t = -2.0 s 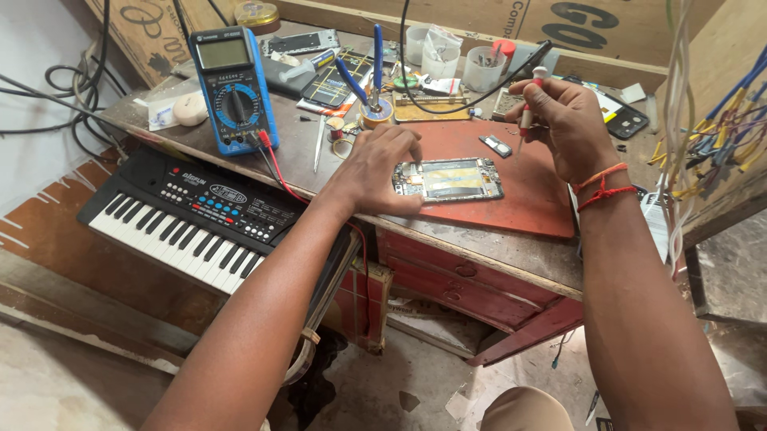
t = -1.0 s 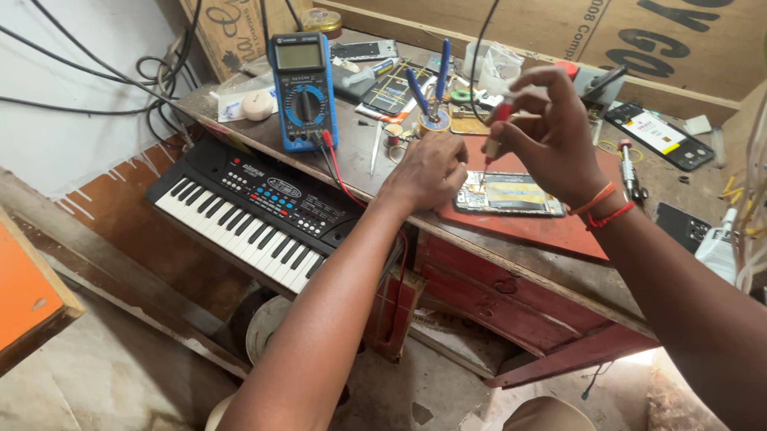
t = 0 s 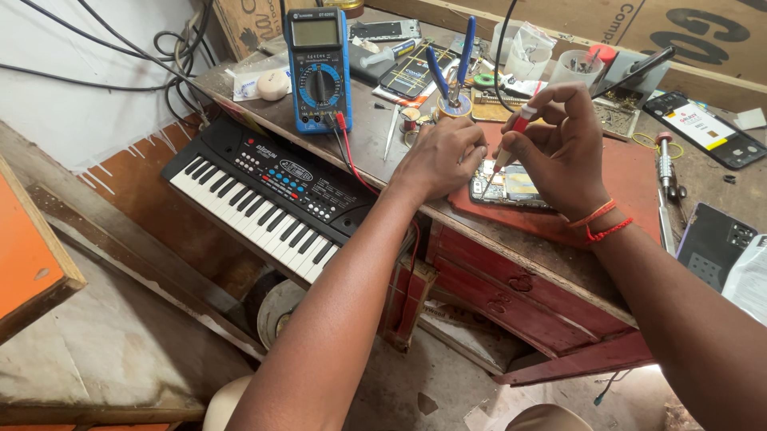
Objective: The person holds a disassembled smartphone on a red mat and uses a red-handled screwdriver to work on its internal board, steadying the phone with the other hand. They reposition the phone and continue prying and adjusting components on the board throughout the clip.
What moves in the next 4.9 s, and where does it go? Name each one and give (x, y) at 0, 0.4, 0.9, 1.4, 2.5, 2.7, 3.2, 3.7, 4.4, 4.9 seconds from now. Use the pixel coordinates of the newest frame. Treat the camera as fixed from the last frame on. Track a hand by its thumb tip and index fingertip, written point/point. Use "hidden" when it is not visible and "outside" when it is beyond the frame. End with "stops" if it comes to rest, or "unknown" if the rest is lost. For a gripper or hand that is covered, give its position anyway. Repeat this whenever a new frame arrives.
right hand: (507, 137)/(537, 106) (498, 145)/(528, 110) (501, 149)/(520, 118) (509, 155)/(522, 122) (524, 129)/(538, 122) (519, 143)/(533, 119) (516, 144)/(530, 120) (519, 145)/(526, 120) (516, 140)/(525, 116) (521, 139)/(524, 119)

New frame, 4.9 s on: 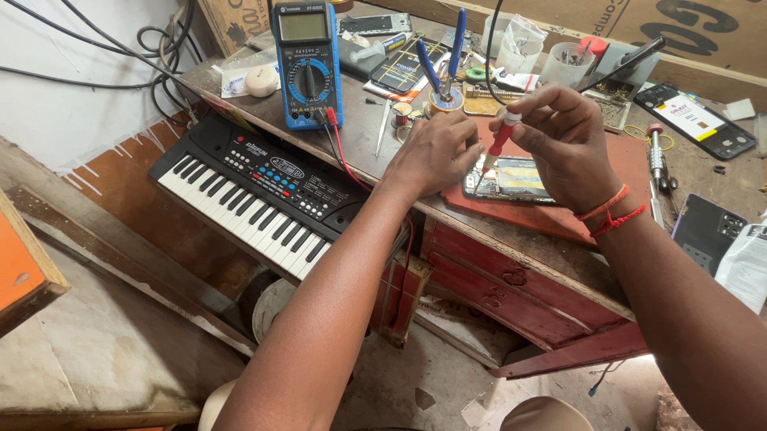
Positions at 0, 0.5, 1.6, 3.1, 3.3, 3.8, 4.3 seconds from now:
red-handled precision screwdriver: (495, 148) (496, 147) (492, 144) (511, 138) (504, 140) (512, 137) (513, 141)
left hand: (479, 148)/(471, 143) (479, 148)/(471, 141) (456, 177)/(462, 164) (451, 192)/(451, 186) (450, 191)/(452, 183) (455, 192)/(455, 188) (459, 192)/(457, 192)
right hand: (513, 132)/(516, 112) (511, 139)/(520, 111) (507, 136)/(515, 106) (517, 120)/(527, 96) stops

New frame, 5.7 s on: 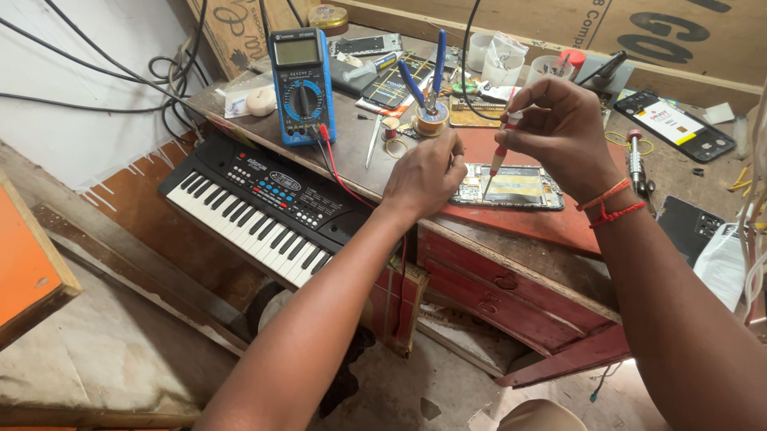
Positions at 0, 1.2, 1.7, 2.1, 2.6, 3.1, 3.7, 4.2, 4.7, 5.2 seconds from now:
right hand: (500, 136)/(514, 112) (505, 140)/(517, 123) (507, 134)/(526, 120) (500, 143)/(520, 123) (507, 139)/(517, 128) (511, 138)/(521, 120) (497, 140)/(510, 123) (499, 139)/(509, 121) (500, 144)/(508, 128) (493, 142)/(506, 121)

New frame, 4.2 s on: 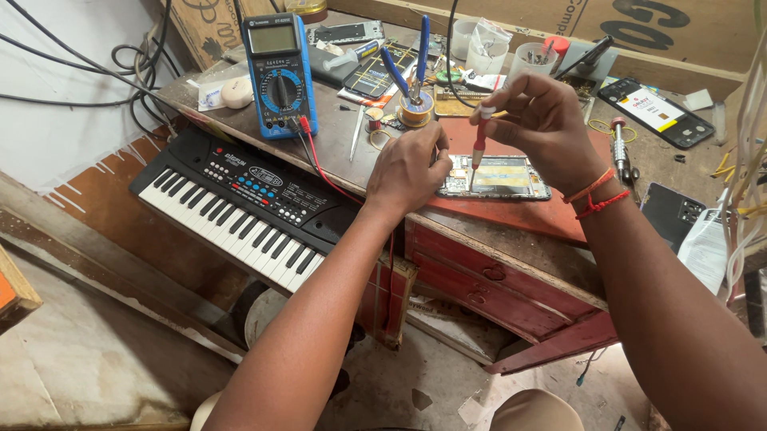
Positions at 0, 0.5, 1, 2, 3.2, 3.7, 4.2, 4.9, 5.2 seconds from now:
red-handled precision screwdriver: (479, 145) (478, 147) (480, 146) (474, 149) (480, 143) (479, 146) (512, 107) (546, 87) (544, 88)
left hand: (445, 153)/(438, 146) (444, 152)/(437, 148) (444, 152)/(437, 145) (445, 152)/(438, 145) (443, 152)/(439, 149) (465, 189)/(463, 136) (463, 191)/(482, 137) (477, 190)/(501, 160) (470, 192)/(498, 170)
right hand: (486, 128)/(495, 110) (486, 134)/(494, 117) (479, 132)/(492, 111) (484, 145)/(494, 120) (482, 134)/(488, 101) (484, 130)/(496, 105) (532, 87)/(548, 68) (576, 54)/(601, 35) (571, 56)/(593, 35)

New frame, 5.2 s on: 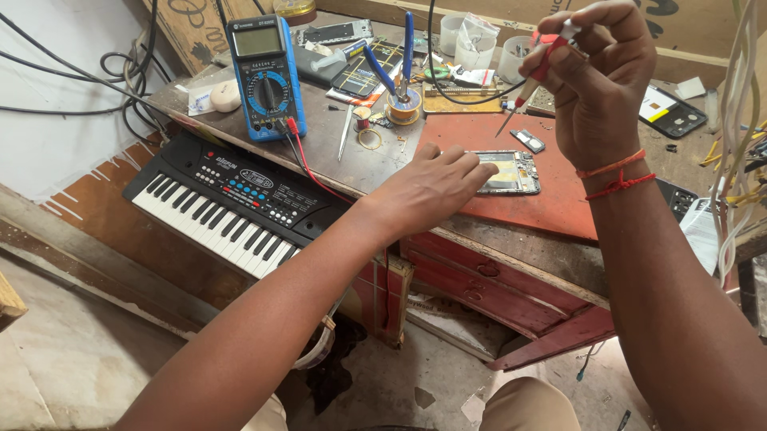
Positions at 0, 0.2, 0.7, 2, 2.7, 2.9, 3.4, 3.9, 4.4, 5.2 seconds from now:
red-handled precision screwdriver: (532, 81) (524, 86) (616, 40) hidden (581, 51) (585, 49) (582, 52) (578, 59) (576, 62) (585, 50)
left hand: (464, 188)/(490, 165) (458, 189)/(483, 165) (481, 155)/(520, 128) (528, 123)/(538, 79) (532, 137)/(539, 98) (523, 140)/(523, 130) (530, 128)/(526, 123) (531, 128)/(534, 122) (537, 125)/(539, 119) (526, 105)/(526, 104)
right hand: (557, 47)/(579, 26) (545, 52)/(564, 34) (651, 9)/outside (616, 13)/(624, 26) (611, 16)/(619, 34) (613, 15)/(619, 33) (609, 11)/(619, 31) (610, 24)/(613, 32) (606, 21)/(613, 32) (612, 16)/(632, 11)

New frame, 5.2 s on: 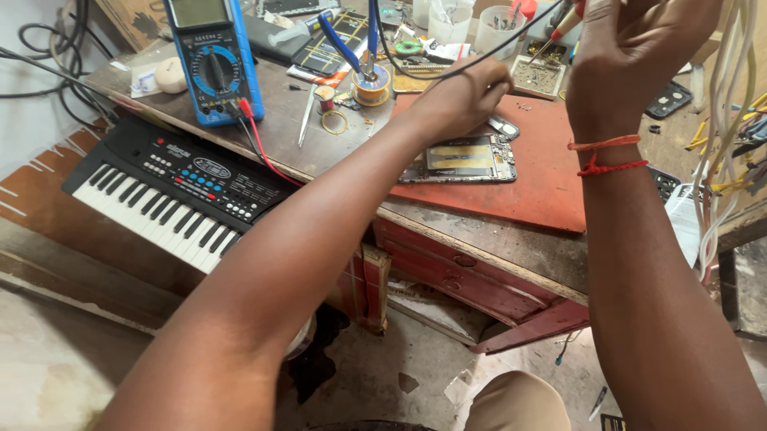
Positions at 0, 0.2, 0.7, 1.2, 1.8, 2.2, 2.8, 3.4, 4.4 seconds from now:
red-handled precision screwdriver: (568, 22) (526, 45) (460, 101) (452, 103) (451, 111) (448, 108) (446, 114) (448, 111) (439, 107)
left hand: (506, 84)/(506, 82) (463, 95)/(467, 93) (434, 74)/(437, 76) (439, 79)/(437, 84) (436, 80)/(435, 86) (430, 76)/(428, 80) (434, 78)/(429, 84) (436, 78)/(432, 83) (439, 84)/(436, 85)
right hand: outside outside (455, 84)/(493, 61) (457, 81)/(488, 63) (452, 91)/(482, 73) (451, 89)/(484, 75) (451, 93)/(482, 79) (451, 94)/(483, 77) (445, 85)/(461, 62)

